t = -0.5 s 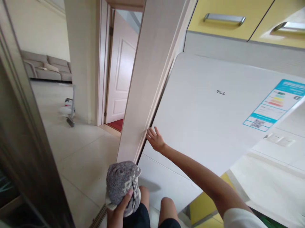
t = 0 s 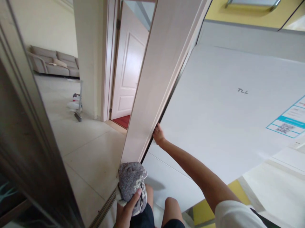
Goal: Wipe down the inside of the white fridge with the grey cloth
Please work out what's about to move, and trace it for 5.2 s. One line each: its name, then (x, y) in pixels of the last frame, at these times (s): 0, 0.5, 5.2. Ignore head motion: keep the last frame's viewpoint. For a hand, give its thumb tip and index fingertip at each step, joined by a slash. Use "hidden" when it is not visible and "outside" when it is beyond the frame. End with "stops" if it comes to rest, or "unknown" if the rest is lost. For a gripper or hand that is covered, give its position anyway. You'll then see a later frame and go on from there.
grey cloth: hidden (127, 185) (217, 183)
right hand: (152, 135)/(151, 134) (151, 142)/(144, 138) unknown

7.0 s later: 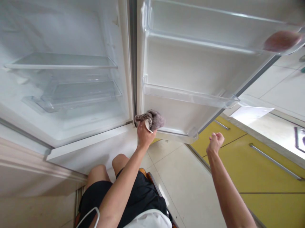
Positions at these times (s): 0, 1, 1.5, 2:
grey cloth: (151, 120) (191, 131) (175, 130) (159, 123)
white upper fridge door: (198, 70) (185, 69) (187, 70) hidden
left hand: (154, 127)/(149, 121) (192, 131)/(189, 130) (174, 132)/(174, 131) (153, 123)/(155, 119)
right hand: (213, 133)/(217, 133) (222, 110)/(215, 110) (222, 109)/(216, 111) unknown

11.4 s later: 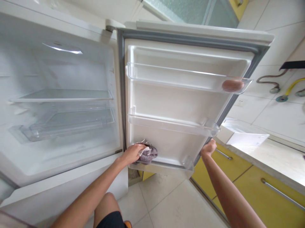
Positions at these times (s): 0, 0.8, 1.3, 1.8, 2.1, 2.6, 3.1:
grey cloth: (147, 153) (137, 146) (124, 155) (110, 168) (108, 165) (89, 170) (97, 166)
left hand: (138, 154)/(149, 150) (125, 153)/(134, 143) (117, 161)/(118, 150) (107, 172)/(103, 159) (106, 170)/(98, 156) (88, 171)/(87, 164) (98, 219)/(111, 176)

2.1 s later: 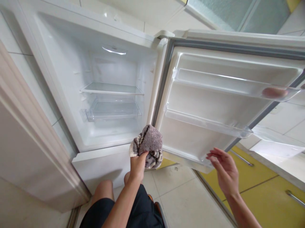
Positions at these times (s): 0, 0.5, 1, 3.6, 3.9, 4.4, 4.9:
grey cloth: (148, 146) (138, 146) (148, 143) (168, 123) (188, 130) (253, 146) (226, 124)
white upper fridge door: (220, 106) (220, 106) (220, 106) (218, 106) (212, 106) (205, 103) (205, 105)
left hand: (148, 149)/(139, 138) (140, 146)/(134, 142) (158, 173)/(156, 152) (173, 153)/(171, 157) (175, 153)/(169, 154) stops
right hand: (211, 159)/(214, 150) (153, 171)/(142, 164) (150, 165)/(152, 148) (176, 121)/(171, 115) (197, 128)/(193, 124) (258, 143)/(257, 142) (220, 130)/(223, 122)

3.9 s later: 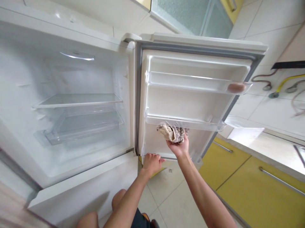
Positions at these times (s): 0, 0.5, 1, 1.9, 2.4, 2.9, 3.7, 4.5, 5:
grey cloth: (172, 133) (230, 138) (204, 122) (153, 112) (191, 116) (205, 117) (153, 100) (196, 103) (208, 110)
white upper fridge door: (191, 104) (184, 103) (185, 105) (191, 105) (186, 104) (184, 105) (189, 109) (182, 110) (182, 111)
right hand: (181, 129)/(175, 126) (232, 134)/(232, 133) (200, 129)/(201, 120) (152, 116)/(149, 109) (192, 119)/(188, 115) (209, 117)/(205, 111) (159, 105)/(158, 100) (208, 103)/(202, 97) (219, 113)/(212, 104)

